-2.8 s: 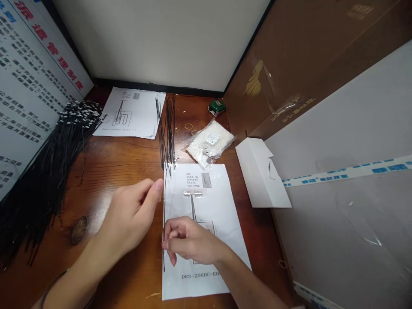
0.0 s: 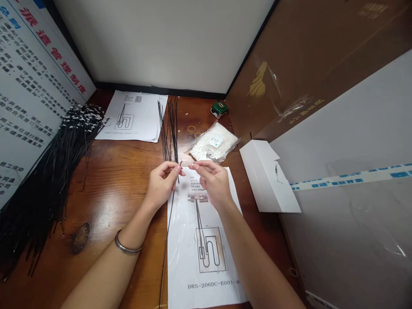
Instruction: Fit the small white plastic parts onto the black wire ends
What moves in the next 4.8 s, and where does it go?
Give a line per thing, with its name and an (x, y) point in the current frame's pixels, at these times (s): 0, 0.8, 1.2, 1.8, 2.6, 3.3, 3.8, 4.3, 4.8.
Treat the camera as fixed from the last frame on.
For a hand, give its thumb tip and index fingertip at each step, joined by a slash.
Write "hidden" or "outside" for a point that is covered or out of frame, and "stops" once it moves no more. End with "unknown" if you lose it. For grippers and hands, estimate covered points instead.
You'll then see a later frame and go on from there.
thin black wire: (168, 232) (168, 226) (165, 225) (165, 224) (180, 220) (185, 219) (155, 220) stops
left hand: (183, 166)/(181, 171) (191, 162)/(189, 165) (191, 163)/(190, 165) (192, 163)/(190, 168) (187, 160)/(185, 159) (182, 155)/(180, 155) (164, 148)/(165, 148) (192, 167)/(192, 172) (191, 168)/(191, 171)
right hand: (194, 164)/(194, 164) (191, 160)/(190, 161) (193, 160)/(192, 162) (193, 162)/(193, 165) (193, 161)/(191, 164) (179, 178)/(178, 180) (192, 162)/(191, 165) (195, 164)/(194, 167) (195, 163)/(195, 168)

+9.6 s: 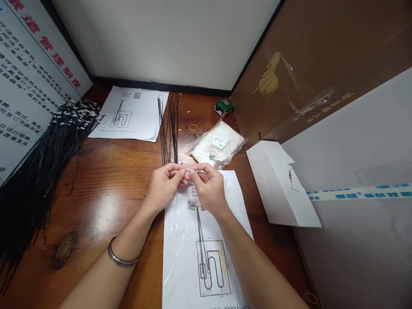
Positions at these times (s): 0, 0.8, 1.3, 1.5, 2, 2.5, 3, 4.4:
thin black wire: (147, 236) (149, 236) (149, 231) (150, 231) (153, 232) (154, 233) (154, 233) (157, 236)
left hand: (188, 170)/(187, 173) (187, 172)/(187, 175) (191, 170)/(188, 173) (191, 171)/(188, 173) (189, 172)/(187, 174) (189, 170)/(187, 174) (189, 171)/(187, 174) (185, 178)/(188, 182)

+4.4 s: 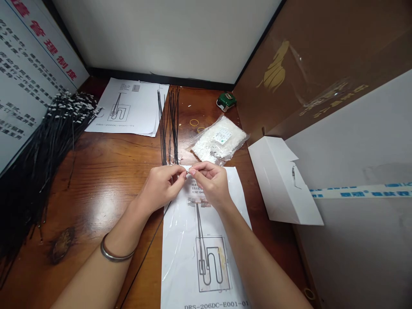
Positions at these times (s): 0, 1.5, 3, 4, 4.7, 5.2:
thin black wire: (155, 233) (145, 231) hidden hidden hidden hidden
thin black wire: hidden hidden hidden (165, 125) (171, 126) (169, 219)
left hand: (184, 175)/(188, 178) (191, 168)/(188, 169) (122, 146)/(121, 144) (168, 157)/(165, 159) (171, 136)/(172, 140) (160, 238)/(156, 252)
right hand: (189, 169)/(192, 172) (191, 166)/(192, 166) (204, 155)/(201, 159) (199, 157)/(197, 161) (198, 156)/(195, 160) (194, 161)/(192, 149)

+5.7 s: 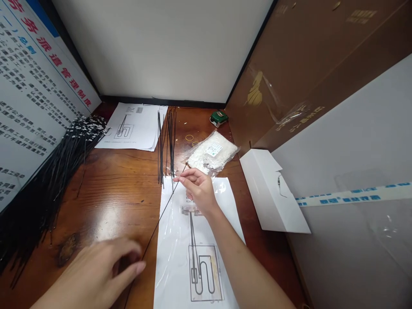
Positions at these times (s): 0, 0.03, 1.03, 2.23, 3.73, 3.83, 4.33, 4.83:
thin black wire: (154, 230) (155, 231) (152, 233) (138, 243) (140, 247) stops
small white plastic connector: hidden hidden hidden (205, 163) (187, 172) (187, 172) (180, 179) (179, 179)
right hand: (179, 176)/(182, 178) (178, 177)/(182, 178) (211, 167)/(207, 163) (207, 163)/(204, 161) (191, 169)/(192, 171) (191, 170)/(191, 171) (181, 179)/(182, 179) (180, 179)/(182, 181)

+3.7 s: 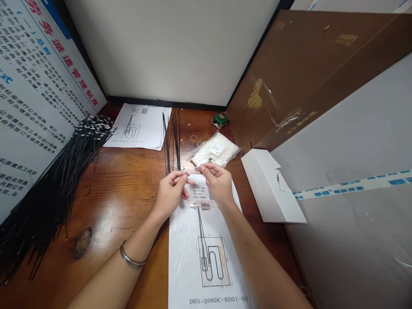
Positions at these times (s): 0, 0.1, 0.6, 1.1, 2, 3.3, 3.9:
small white plastic connector: (196, 169) (196, 169) (190, 175) (189, 175) (215, 160) (189, 174) (187, 175)
right hand: (200, 166)/(200, 168) (200, 167)/(199, 168) (191, 174)/(191, 175) (191, 175)/(191, 177) (215, 162)/(214, 164) (190, 173)/(189, 174) (188, 176)/(188, 176)

